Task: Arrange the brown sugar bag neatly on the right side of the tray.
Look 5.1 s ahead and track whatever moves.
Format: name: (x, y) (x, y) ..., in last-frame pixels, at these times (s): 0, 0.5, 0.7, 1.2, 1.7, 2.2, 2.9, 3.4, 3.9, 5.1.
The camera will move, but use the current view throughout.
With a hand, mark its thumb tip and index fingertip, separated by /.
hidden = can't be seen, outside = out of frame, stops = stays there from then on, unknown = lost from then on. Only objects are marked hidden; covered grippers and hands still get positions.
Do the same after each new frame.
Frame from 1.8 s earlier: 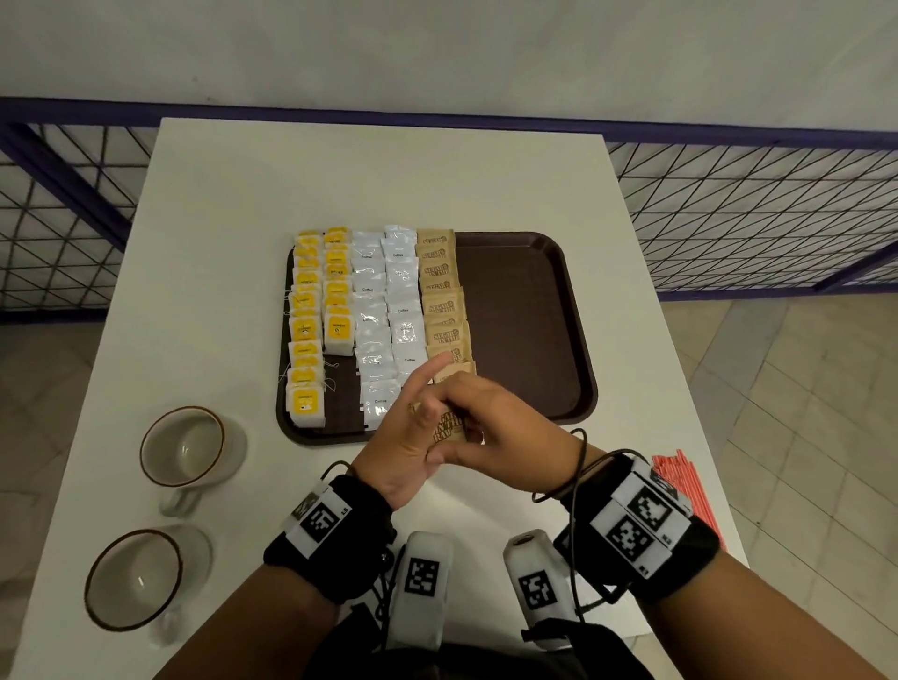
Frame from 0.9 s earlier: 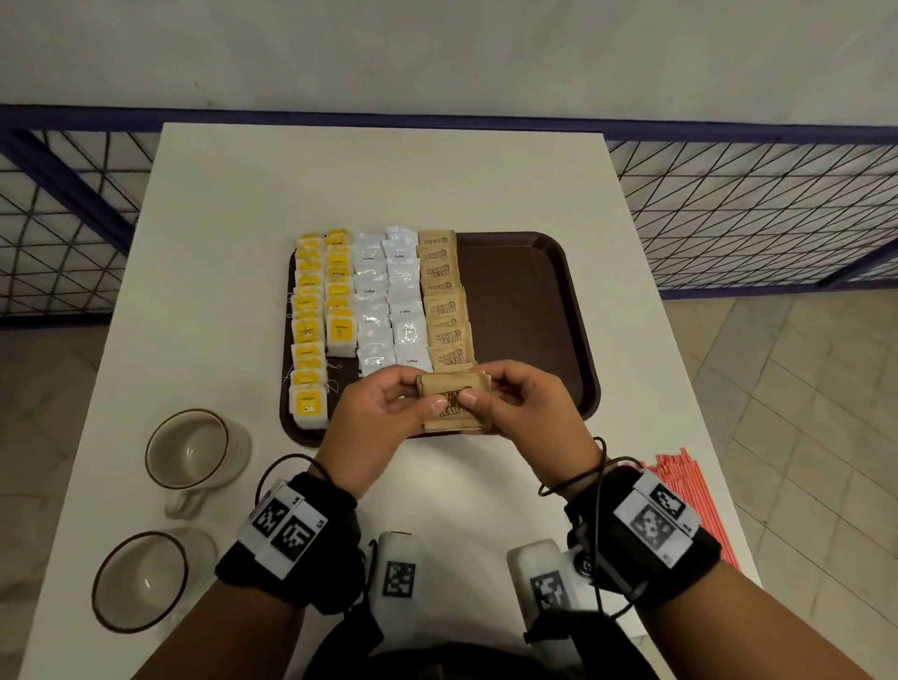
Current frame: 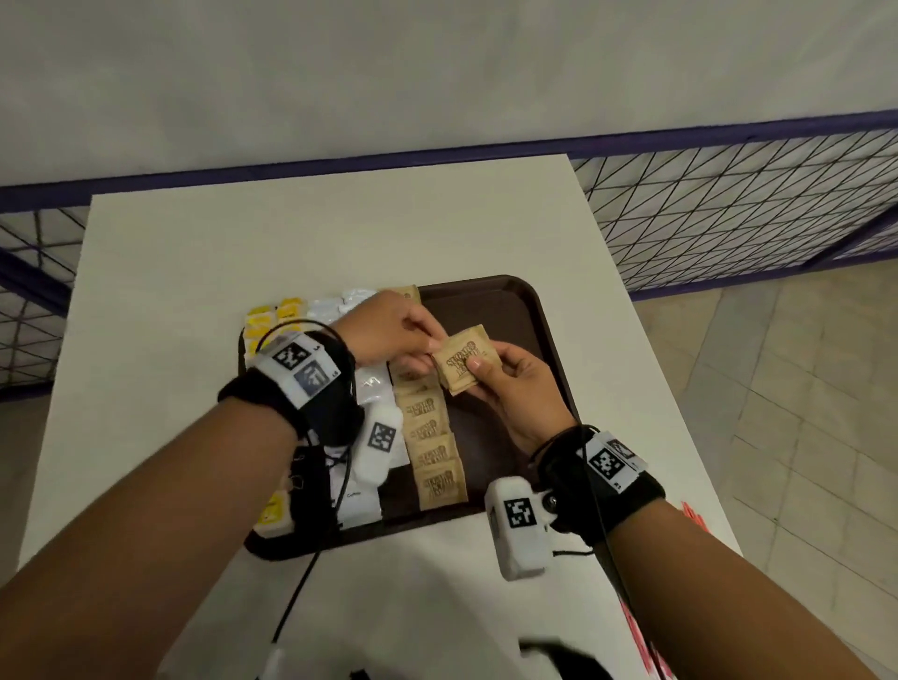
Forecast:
stack of brown sugar packets: (464, 358) (455, 295) (454, 294) (448, 304) (450, 310) (450, 317) (447, 323) stops
left hand: (435, 344)/(446, 343) (435, 279)/(440, 283) (436, 275)/(441, 280) (423, 267)/(437, 278) stops
right hand: (473, 358)/(469, 349) (461, 294)/(464, 291) (456, 292)/(466, 283) (469, 308)/(471, 308) (482, 327)/(481, 317) (469, 313)/(478, 325) (462, 298)/(466, 308) (468, 296)/(478, 312) (468, 306)/(463, 307) unknown

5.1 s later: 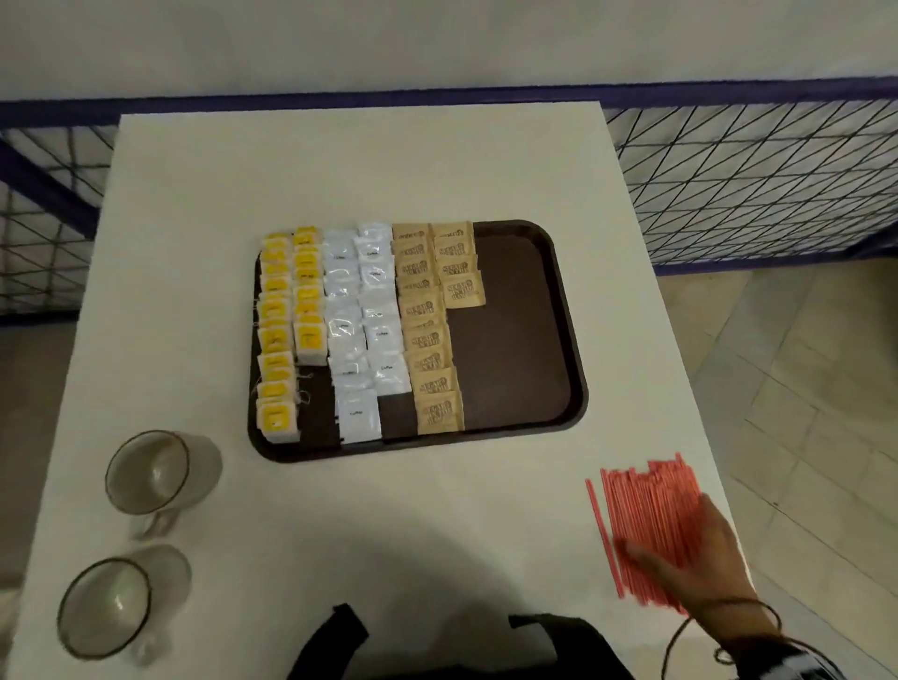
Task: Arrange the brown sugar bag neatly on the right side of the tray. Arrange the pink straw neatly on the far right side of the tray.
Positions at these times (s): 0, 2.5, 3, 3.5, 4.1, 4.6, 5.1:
bundle of pink straws: hidden (410, 519) (419, 513) (425, 509) (500, 407) (518, 361) (521, 346)

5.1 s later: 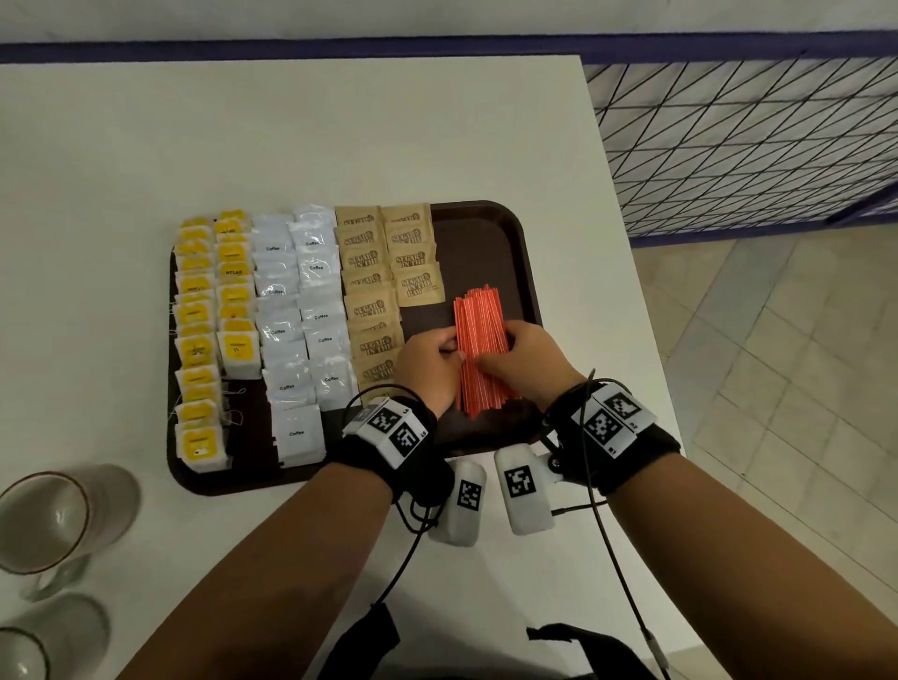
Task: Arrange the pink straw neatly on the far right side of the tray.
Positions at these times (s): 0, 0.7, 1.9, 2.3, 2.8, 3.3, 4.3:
left hand: (464, 349)/(473, 329) (460, 345)/(465, 330) (446, 341)/(450, 323) (446, 341)/(442, 316) (445, 344)/(445, 320) (446, 345)/(449, 328) (447, 348)/(451, 327)
right hand: (475, 350)/(482, 342) (508, 295)/(488, 279) (541, 319)/(510, 308) (523, 395)/(508, 373) (510, 306)/(490, 268) (519, 313)/(497, 270) (486, 325)/(490, 284)

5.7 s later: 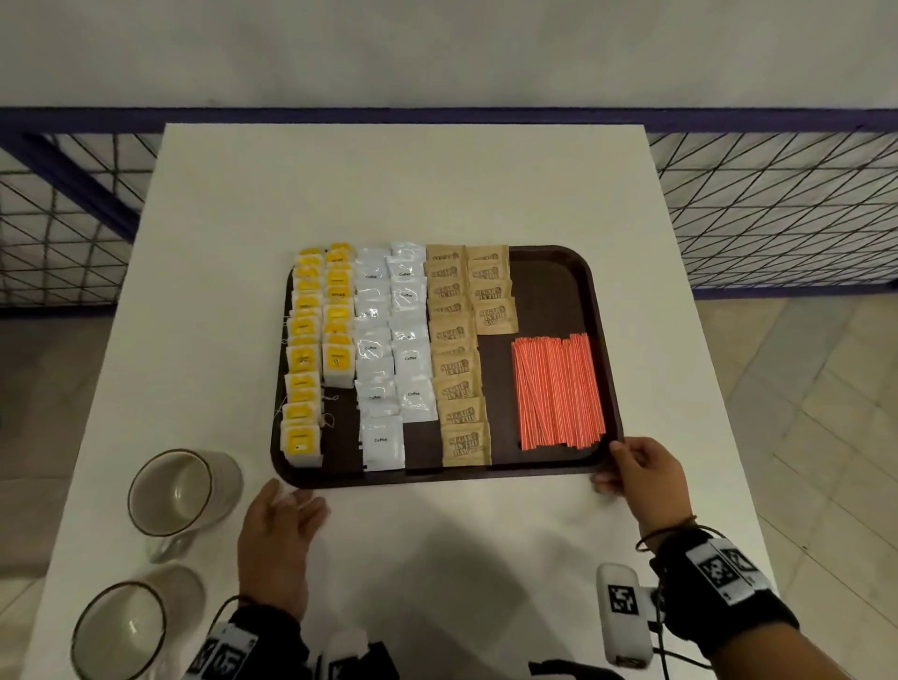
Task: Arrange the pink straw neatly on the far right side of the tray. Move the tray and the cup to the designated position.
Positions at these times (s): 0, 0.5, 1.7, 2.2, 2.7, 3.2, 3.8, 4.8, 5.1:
dark brown tray with sachets: (445, 362) (457, 323) (465, 199) stops
cream cup with brown rim: (181, 494) (181, 494) (181, 494) (181, 494) (181, 494) (181, 494) (181, 494) (268, 474) (266, 426)
cream cup with dark brown rim: (130, 627) (130, 627) (130, 627) (130, 627) (130, 627) (130, 627) (130, 627) (163, 570) (168, 506)
left hand: (289, 501)/(279, 482) (307, 427)/(309, 423) (338, 281)/(340, 278) (341, 273)/(343, 273) (343, 272)/(348, 274) (313, 423)/(315, 419) (183, 676)/(92, 594) (145, 630)/(136, 637) (138, 562)/(143, 559)
right hand: (618, 443)/(612, 451) (620, 404)/(616, 414) (607, 259)/(603, 268) (610, 255)/(604, 265) (611, 250)/(605, 264) (516, 432)/(520, 433) (201, 559)/(195, 444) (252, 545)/(298, 561) (267, 475)/(282, 501)

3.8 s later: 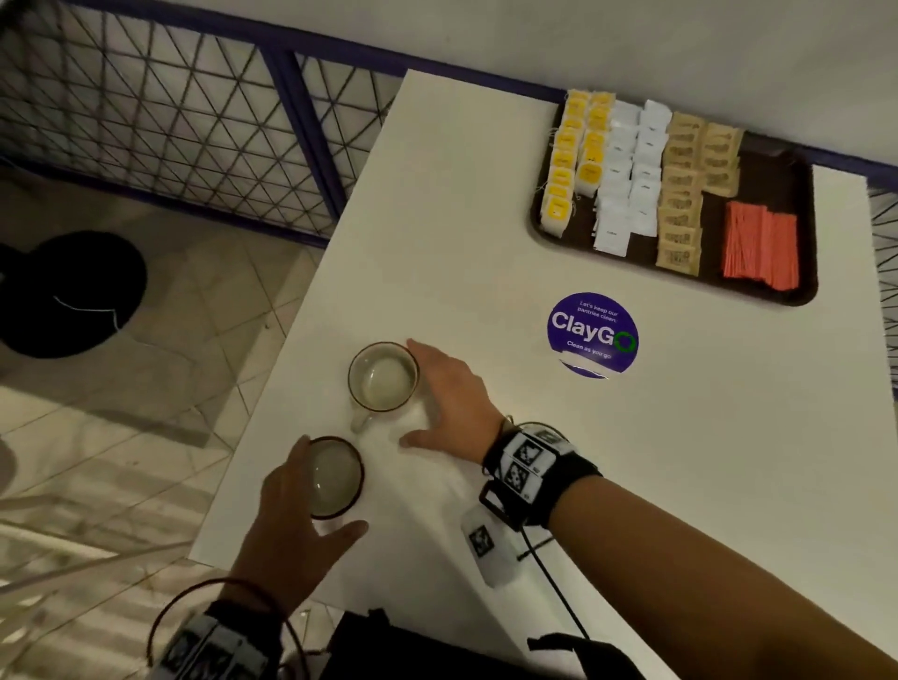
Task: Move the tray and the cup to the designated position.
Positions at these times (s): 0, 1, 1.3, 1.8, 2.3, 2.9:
cream cup with brown rim: (384, 379) (457, 390) (460, 348) (500, 162) (523, 116) (528, 108)
cream cup with dark brown rim: (333, 477) (350, 442) (373, 388) (425, 169) (457, 104) (462, 96)
left hand: (362, 532)/(307, 438) (331, 484)/(325, 487) (346, 425)/(350, 424) (417, 194)/(415, 205) (454, 126)/(448, 138) (457, 123)/(446, 126)
right hand: (395, 441)/(409, 344) (440, 445)/(481, 471) (462, 390)/(467, 418) (499, 197)/(493, 214) (516, 153)/(509, 165) (514, 139)/(526, 147)

